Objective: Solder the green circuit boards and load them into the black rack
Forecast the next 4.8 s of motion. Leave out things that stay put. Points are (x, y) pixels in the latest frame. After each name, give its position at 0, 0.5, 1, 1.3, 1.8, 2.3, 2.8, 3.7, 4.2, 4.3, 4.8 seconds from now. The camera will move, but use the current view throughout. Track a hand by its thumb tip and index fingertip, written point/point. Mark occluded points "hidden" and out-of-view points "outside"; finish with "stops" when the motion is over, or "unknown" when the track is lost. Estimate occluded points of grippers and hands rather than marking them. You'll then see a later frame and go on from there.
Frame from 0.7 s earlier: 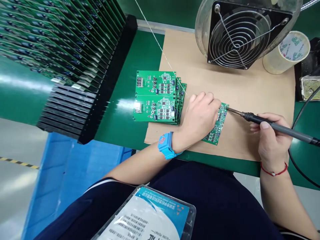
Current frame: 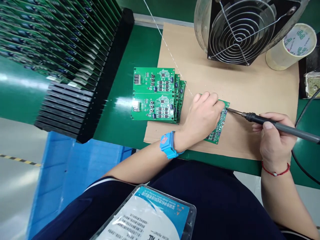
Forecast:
soldering iron: (271, 124) (271, 123) (277, 122) (277, 124) (268, 129) (269, 131) (268, 130) (272, 125) (264, 126) (269, 122) (265, 125)
green circuit board: (213, 121) (213, 121) (209, 118) (210, 110) (211, 109) (211, 110) (210, 109) (216, 108) stops
thin silver solder wire: (170, 53) (171, 52) (140, 64) (148, 57) (166, 50) (168, 54) (171, 52) (160, 58) (153, 48) (133, 47) (137, 33)
left hand: (217, 107)/(218, 111) (218, 106)/(218, 111) (208, 140)/(206, 139) (210, 127)/(212, 126) (209, 112)/(212, 115) (211, 115)/(214, 120) (215, 116)/(223, 114) (217, 122)/(224, 119) (222, 110)/(222, 116) (209, 99)/(210, 108) (192, 87)/(200, 91)
right hand: (263, 121)/(261, 117) (264, 121)/(263, 116) (272, 121)/(270, 115) (271, 122)/(270, 117) (260, 127)/(257, 123) (262, 129)/(260, 124) (262, 129)/(259, 124) (261, 123)/(263, 112) (243, 121)/(251, 106) (250, 119)/(260, 104) (253, 122)/(257, 112)

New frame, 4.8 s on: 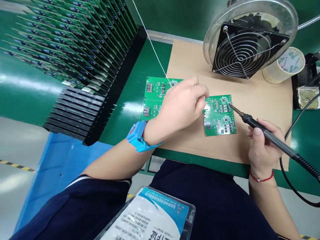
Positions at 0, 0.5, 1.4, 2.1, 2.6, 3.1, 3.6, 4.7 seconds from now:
soldering iron: (263, 132) (257, 130) (258, 131) (258, 133) (262, 133) (266, 140) (270, 149) (265, 145)
green circuit board: (219, 115) (219, 115) (219, 115) (219, 115) (218, 115) (219, 114) (220, 109) (219, 109)
thin silver solder wire: (155, 52) (161, 58) (166, 63) (166, 63) (167, 60) (168, 64) (172, 61) (177, 68)
left hand: (198, 96)/(204, 100) (207, 99)/(210, 103) (210, 104)/(213, 109) (211, 105)/(213, 111) (214, 113)/(216, 117) (214, 131)/(217, 131) (212, 116)/(217, 120) (216, 114)/(220, 117)
right hand: (252, 129)/(256, 120) (247, 127)/(249, 119) (249, 130)/(252, 124) (250, 131)/(251, 125) (253, 131)/(255, 125) (256, 139)/(260, 132) (261, 145)/(261, 141) (255, 143)/(255, 137)

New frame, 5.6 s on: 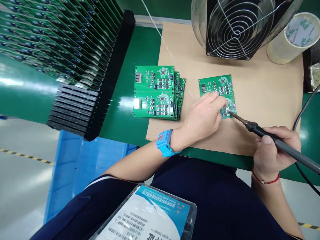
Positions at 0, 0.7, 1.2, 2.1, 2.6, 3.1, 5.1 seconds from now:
soldering iron: (269, 137) (268, 138) (271, 138) (277, 136) (282, 127) (311, 89) hidden
green circuit board: (218, 97) (217, 97) (217, 97) (220, 98) (220, 105) (218, 113) (145, 95)
small stack of green circuit boards: (157, 93) (157, 93) (157, 93) (157, 93) (157, 93) (157, 93) (153, 101)
thin silver solder wire: (169, 52) (175, 50) (168, 52) (174, 31) outside outside hidden
left hand: (213, 107)/(222, 109) (216, 108)/(227, 105) (217, 107)/(227, 106) (208, 90)/(221, 79) (218, 104)/(213, 85) (212, 107)/(206, 94) (127, 96)/(149, 89)
right hand: (262, 135)/(262, 131) (261, 136)/(260, 132) (264, 137)/(265, 131) (268, 135)/(272, 129) (273, 129)/(280, 117) (302, 82)/(310, 65) (169, 99)/(175, 95)

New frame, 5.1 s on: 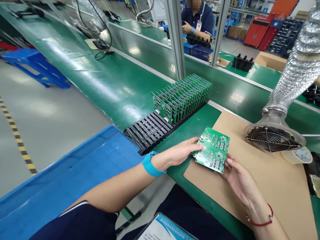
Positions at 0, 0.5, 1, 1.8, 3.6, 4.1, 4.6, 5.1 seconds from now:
green circuit board: (213, 149) (211, 134) (213, 115) stops
small stack of green circuit boards: (211, 153) (210, 137) (212, 119) stops
thick batch of green circuit boards: (171, 107) (171, 107) (171, 107) (171, 107) (172, 103) (173, 106) (175, 102) (193, 141)
left hand: (206, 148)/(209, 143) (204, 139)/(207, 132) (207, 118)/(209, 115) (149, 78)/(155, 81) (157, 81)/(168, 87) (160, 85)/(173, 91) (159, 76)/(173, 87) (182, 148)/(181, 122)

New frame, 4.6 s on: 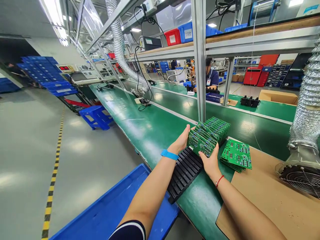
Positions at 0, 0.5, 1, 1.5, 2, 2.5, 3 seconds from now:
thick batch of green circuit boards: (202, 141) (226, 183) outside outside outside outside outside
left hand: (192, 123)/(201, 129) (221, 192)/(212, 162) outside/(269, 198) outside/(262, 190) outside/(270, 189) outside/(268, 189) outside/(266, 185)
right hand: (200, 152)/(216, 141) (232, 202)/(240, 172) outside outside outside unknown

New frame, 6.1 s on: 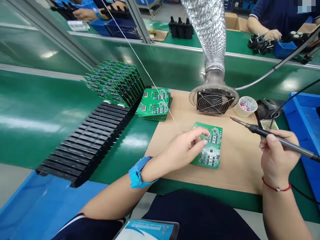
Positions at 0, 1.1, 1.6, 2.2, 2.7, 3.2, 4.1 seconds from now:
soldering iron: (271, 137) (252, 140) (250, 140) (250, 140) (250, 140) (254, 145) (249, 142)
thin silver solder wire: (147, 73) (180, 95) (183, 95) (190, 97) (188, 96) (200, 112) (189, 120)
left hand: (204, 141)/(210, 139) (203, 128)/(208, 130) (210, 131)/(211, 134) (206, 130)/(211, 133) (211, 131)/(213, 135) (205, 145)/(208, 149) (201, 142)/(207, 146)
right hand: (266, 135)/(268, 134) (254, 141)/(256, 140) (254, 141)/(256, 140) (254, 143)/(257, 142) (254, 142)/(257, 141) (263, 148)/(263, 146) (257, 142)/(257, 139)

